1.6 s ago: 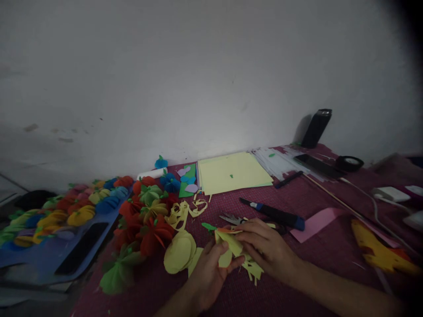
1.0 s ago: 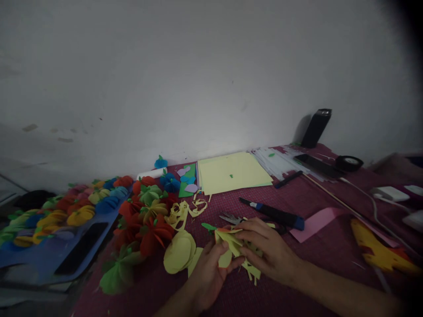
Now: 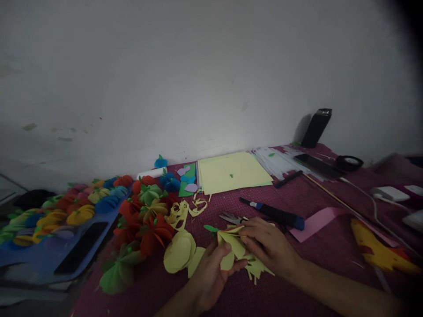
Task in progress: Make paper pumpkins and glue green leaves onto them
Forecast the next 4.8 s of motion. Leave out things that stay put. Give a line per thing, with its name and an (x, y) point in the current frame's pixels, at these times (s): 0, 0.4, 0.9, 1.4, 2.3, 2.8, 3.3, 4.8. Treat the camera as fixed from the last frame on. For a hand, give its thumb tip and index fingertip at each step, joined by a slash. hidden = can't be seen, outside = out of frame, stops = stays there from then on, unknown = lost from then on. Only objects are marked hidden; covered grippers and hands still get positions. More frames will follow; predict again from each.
yellow and orange paper pumpkin with green stem: (230, 246) (230, 247) (232, 247) (229, 247) (227, 247) (231, 250) (230, 249) (241, 226)
left hand: (231, 243)/(236, 237) (231, 244)/(237, 239) (233, 245)/(239, 239) (229, 241)/(234, 234) (229, 242)/(234, 235) (233, 246)/(237, 240) (231, 244)/(238, 241) (237, 257)/(229, 233)
right hand: (245, 239)/(238, 237) (244, 238)/(238, 237) (247, 235)/(243, 236) (243, 263)/(233, 240) (244, 250)/(235, 245) (244, 242)/(240, 244) (249, 245)/(236, 244) (244, 228)/(237, 226)

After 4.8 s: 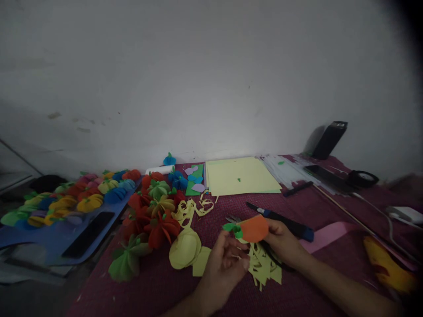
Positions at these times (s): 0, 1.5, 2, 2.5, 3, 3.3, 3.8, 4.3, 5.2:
yellow and orange paper pumpkin with green stem: (251, 230) (244, 242) stops
left hand: (247, 259)/(238, 235) (244, 247)/(236, 242) (244, 248)/(238, 245) (241, 247)/(237, 248) (240, 248)/(237, 248) (240, 248)/(236, 248) (239, 246)/(236, 250) (240, 247)/(234, 250) (238, 251)/(247, 239)
right hand: (254, 232)/(245, 229) (251, 234)/(242, 235) (251, 236)/(242, 239) (250, 237)/(244, 245) (251, 240)/(247, 250) (251, 241)/(248, 252) (253, 240)/(242, 245) (250, 242)/(238, 237) (249, 244)/(239, 243)

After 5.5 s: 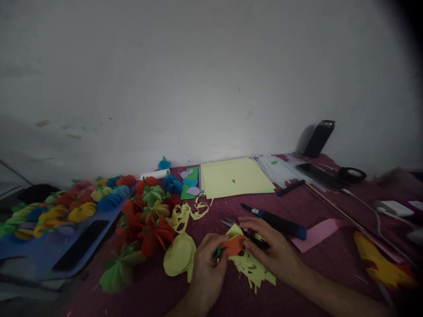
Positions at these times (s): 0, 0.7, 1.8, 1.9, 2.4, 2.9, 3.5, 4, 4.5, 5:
right hand: (246, 242)/(239, 228) (246, 247)/(240, 241) (250, 253)/(241, 251) (249, 254)/(241, 251) (250, 255)/(241, 251) (250, 255)/(240, 250) (247, 255)/(238, 249) (248, 252)/(240, 251) (248, 260)/(241, 256) (250, 258)/(241, 257)

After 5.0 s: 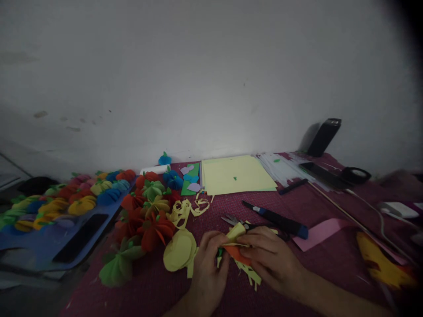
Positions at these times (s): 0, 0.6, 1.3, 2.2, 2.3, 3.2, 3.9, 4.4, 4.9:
left hand: (222, 250)/(230, 241) (222, 250)/(232, 247) (223, 251)/(234, 253) (225, 252)/(234, 252) (225, 250)/(232, 247) (225, 249)/(234, 249) (225, 250)/(234, 250) stops
right hand: (252, 256)/(243, 255) (251, 263)/(243, 260) (252, 244)/(244, 232) (251, 249)/(247, 250) (250, 251)/(247, 252) (251, 253)/(246, 249) (252, 241)/(245, 229) (252, 243)/(246, 234) (250, 241)/(243, 229)

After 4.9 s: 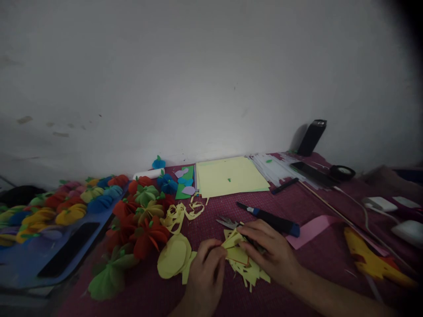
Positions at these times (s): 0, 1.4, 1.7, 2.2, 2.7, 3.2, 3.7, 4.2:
left hand: (219, 256)/(228, 255) (218, 253)/(229, 249) (216, 255)/(228, 252) (216, 256)/(228, 253) (217, 257)/(228, 253) (220, 256)/(230, 251) (220, 253)/(229, 244) (218, 255)/(230, 250)
right hand: (244, 243)/(236, 231) (244, 250)/(238, 251) (246, 262)/(238, 253) (251, 244)/(241, 238) (248, 248)/(243, 248) (241, 245)/(239, 246) (245, 248)/(238, 250) (249, 240)/(239, 234)

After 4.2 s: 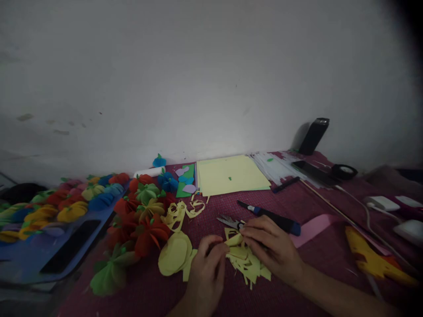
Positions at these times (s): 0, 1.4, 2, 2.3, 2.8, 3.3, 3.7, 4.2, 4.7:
yellow and orange paper pumpkin with green stem: (236, 247) (236, 251) (239, 263) (240, 265) (244, 260) (235, 245) stops
left hand: (218, 254)/(231, 249) (217, 258)/(230, 253) (225, 266)/(235, 270) (225, 265)/(238, 267) (232, 265)/(243, 266) (223, 254)/(231, 253) stops
right hand: (250, 238)/(241, 232) (247, 249)/(242, 247) (253, 263)/(250, 269) (249, 261)/(242, 259) (242, 241)/(242, 249) (250, 250)/(249, 247) (250, 257)/(243, 251) (248, 255)/(241, 254) (244, 260)/(237, 255)

